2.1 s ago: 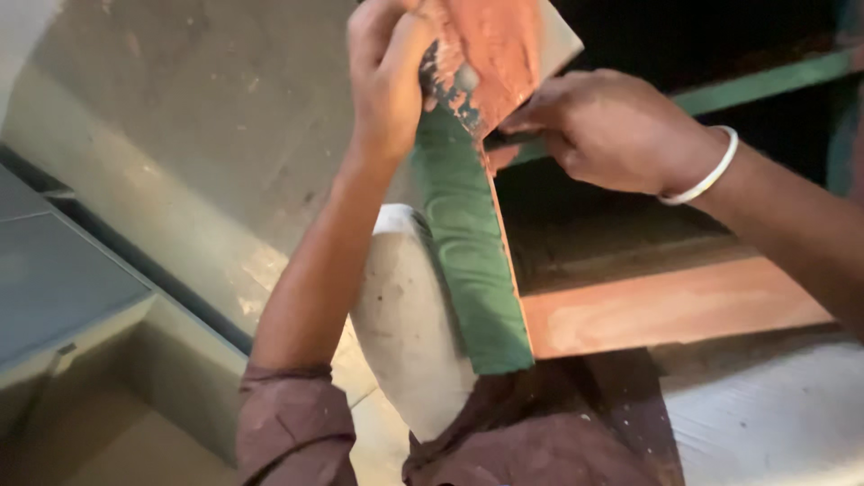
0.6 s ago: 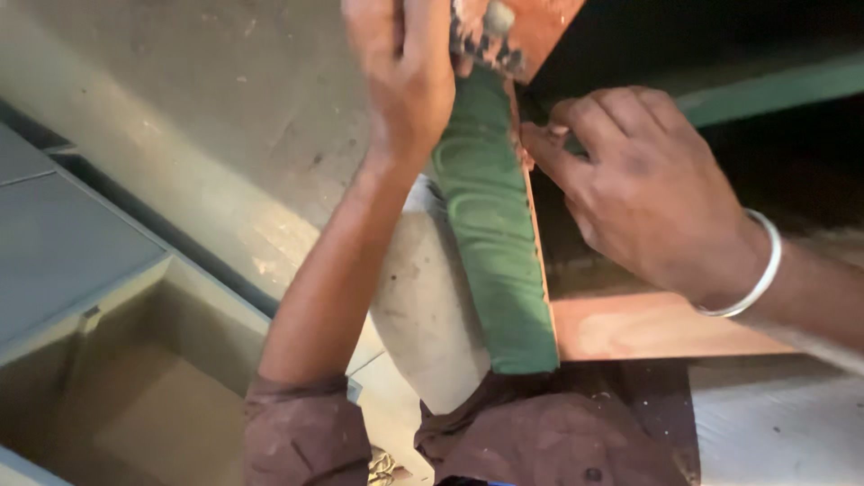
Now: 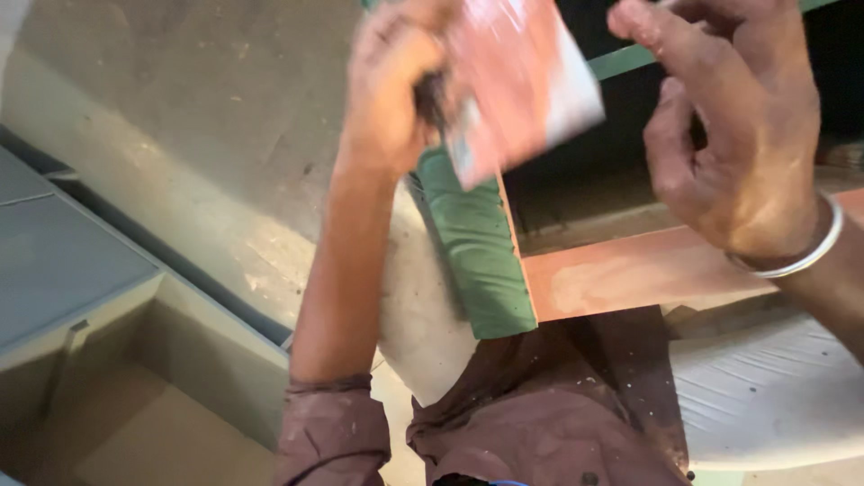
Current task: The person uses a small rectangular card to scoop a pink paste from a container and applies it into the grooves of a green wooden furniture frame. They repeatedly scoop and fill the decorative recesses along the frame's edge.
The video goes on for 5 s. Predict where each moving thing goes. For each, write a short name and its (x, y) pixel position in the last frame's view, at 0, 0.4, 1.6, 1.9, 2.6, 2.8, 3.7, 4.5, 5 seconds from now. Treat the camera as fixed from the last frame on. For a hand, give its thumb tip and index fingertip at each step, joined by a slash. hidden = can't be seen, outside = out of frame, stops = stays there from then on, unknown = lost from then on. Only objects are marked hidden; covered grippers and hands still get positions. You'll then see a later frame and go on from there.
rectangular scraper card with pink paste: (510, 84) (524, 125) (542, 133) (529, 50) (480, 42) (468, 39) (535, 141) (487, 103) (446, 84)
left hand: (437, 42)/(453, 38) (468, 70)/(509, 48) (490, 87)/(531, 74) (451, 25)/(471, 31) (408, 15)/(429, 1) (404, 17)/outside (470, 84)/(512, 63) (428, 64)/(483, 25) (398, 52)/(449, 8)
right hand: (676, 102)/(611, 31) (649, 129)/(584, 73) (646, 176)/(586, 114) (605, 186)/(571, 122) (498, 169)/(492, 121) (519, 185)/(503, 126) (632, 161)/(634, 41) (527, 202)/(524, 142) (487, 234)/(495, 154)

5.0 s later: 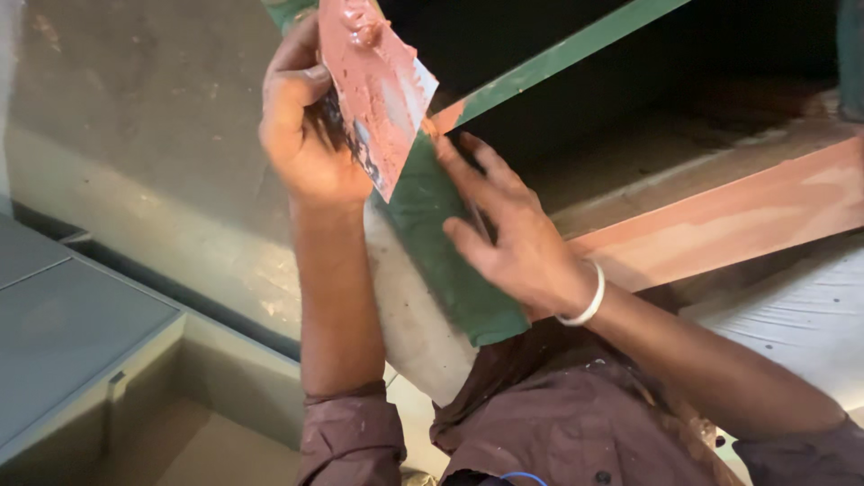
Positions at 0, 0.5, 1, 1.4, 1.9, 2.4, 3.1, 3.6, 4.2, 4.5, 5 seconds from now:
rectangular scraper card with pink paste: (373, 94) (395, 142) (432, 90) (413, 52) (403, 49) (414, 49) (432, 117) (400, 83) (419, 101) (415, 96) (400, 110)
left hand: (314, 74)/(355, 17) (356, 118)/(401, 78) (349, 65)/(363, 47) (322, 26)/(332, 41) (309, 14)/(329, 45) (315, 10)/(339, 46) (380, 86)/(418, 40) (327, 65)/(350, 24) (335, 82)/(366, 31) (333, 84)/(366, 25) (335, 86)/(371, 32)
right hand: (451, 234)/(443, 152) (562, 111)/(465, 99) (562, 112)/(477, 102) (497, 126)/(464, 104) (506, 110)/(469, 81) (488, 136)/(465, 94) (533, 106)/(423, 101) (505, 73)/(438, 53) (497, 117)/(465, 102) (477, 67)/(476, 65) (551, 98)/(449, 67)

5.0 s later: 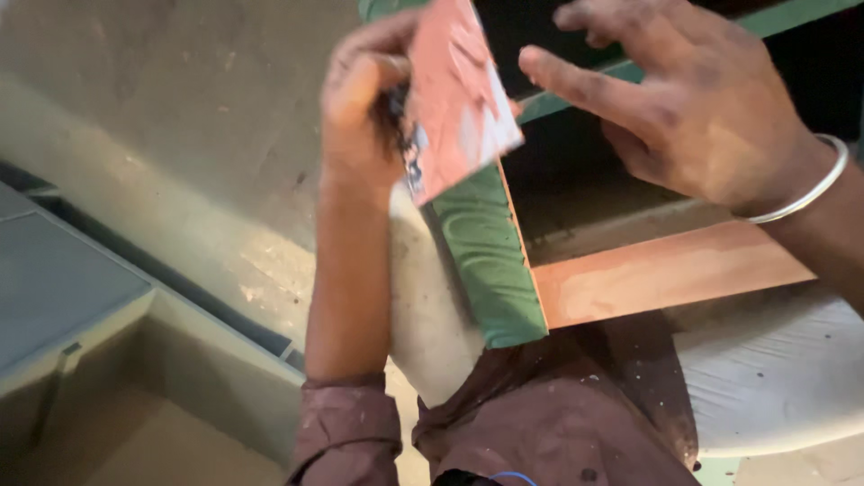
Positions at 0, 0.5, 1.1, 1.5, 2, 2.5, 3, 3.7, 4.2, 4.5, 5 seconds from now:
rectangular scraper card with pink paste: (455, 101) (466, 82) (427, 83) (436, 73) (514, 129) (551, 167) (327, 5) outside outside outside outside
left hand: (400, 67)/(443, 24) (399, 45)/(430, 22) (375, 59)/(412, 26) (378, 46)/(405, 27) (467, 102)/(515, 78) (518, 124)/(549, 124) (268, 20)/(285, 14) outside/(287, 9) (272, 0)/(292, 16) outside/(306, 8) outside/(318, 3)
right hand: (603, 109)/(523, 62) (544, 167)/(509, 120) (562, 130)/(509, 74) (565, 162)/(502, 129) (670, 141)/(610, 94) (588, 183)/(565, 117) outside outside outside (548, 18)/outside (511, 19)/outside

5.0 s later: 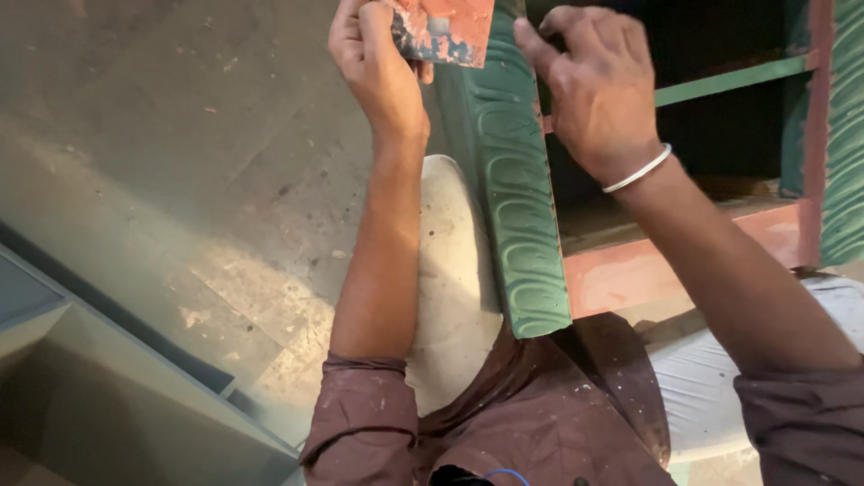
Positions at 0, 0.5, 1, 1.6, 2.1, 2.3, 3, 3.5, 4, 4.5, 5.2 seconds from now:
rectangular scraper card with pink paste: (443, 24) (482, 37) (442, 30) (445, 35) (445, 34) (451, 32) (454, 33) (495, 41) (491, 38) (489, 43) (482, 44)
left hand: (378, 1)/(393, 22) outside/(433, 27) outside/(388, 30) outside/(394, 33) outside/(397, 35) outside/(399, 34) outside/(402, 36) outside/(437, 26) outside/(416, 18) outside/(415, 23) (415, 5)/(417, 31)
right hand: (548, 71)/(528, 35) (602, 40)/(534, 2) (523, 127)/(485, 97) (532, 122)/(493, 97) (526, 117)/(486, 96) (516, 128)/(473, 98) (607, 68)/(562, 42) (610, 56)/(554, 40) (558, 152)/(528, 118) (574, 137)/(533, 127) (549, 132)/(505, 128)

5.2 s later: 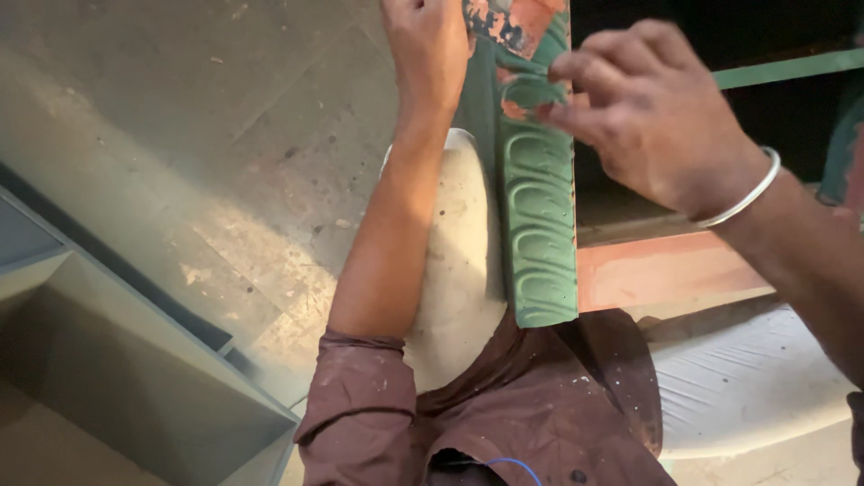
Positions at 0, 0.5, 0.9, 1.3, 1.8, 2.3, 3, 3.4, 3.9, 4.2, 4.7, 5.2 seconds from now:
rectangular scraper card with pink paste: (516, 19) (508, 16) (510, 15) (566, 59) (517, 12) (511, 17) (510, 16) (506, 10) (559, 31) (568, 52) (513, 22) (567, 64)
left hand: outside outside/(442, 1) outside (526, 11)/(517, 34) outside outside outside outside outside/(485, 5) outside/(509, 13) outside (512, 9)/(520, 25)
right hand: (584, 120)/(537, 112) (575, 124)/(535, 113) (610, 130)/(571, 102) (624, 75)/(597, 37) (573, 130)/(545, 99) (585, 121)/(564, 92) (564, 124)/(517, 105) (552, 113)/(515, 87) (682, 38)/(664, 37) (692, 56)/(652, 10) (560, 123)/(511, 96) (700, 56)/(622, 28)

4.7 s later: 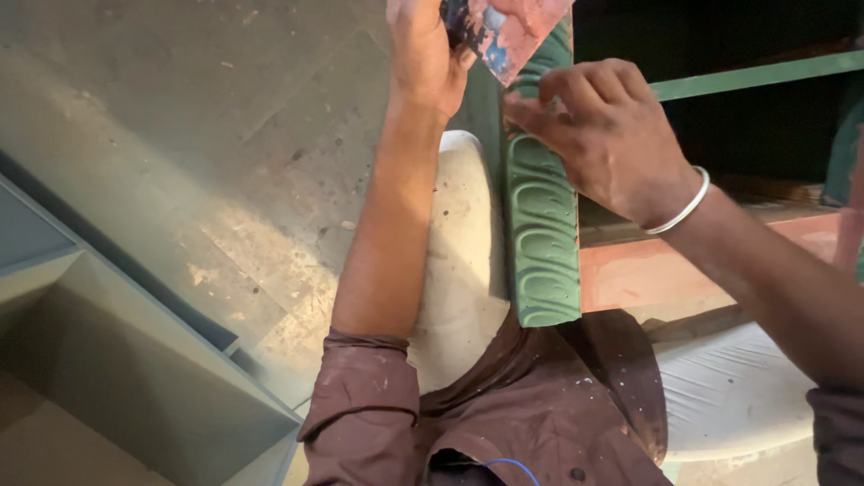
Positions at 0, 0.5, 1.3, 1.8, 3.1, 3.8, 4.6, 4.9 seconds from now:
rectangular scraper card with pink paste: (513, 27) (567, 67) (515, 35) (568, 98) (535, 70) (542, 56) stops
left hand: outside (511, 14)/(519, 30) outside/(465, 10) (525, 43)/(545, 36) (497, 17)/(507, 18) (481, 3)/(482, 23) (479, 3)/(477, 30) (477, 5)/(478, 33)
right hand: (561, 126)/(512, 100) (699, 58)/(620, 31) (579, 138)/(556, 100) (693, 86)/(639, 32) (634, 130)/(592, 94) (618, 159)/(575, 113) (616, 138)/(561, 112) (608, 137)/(566, 94)

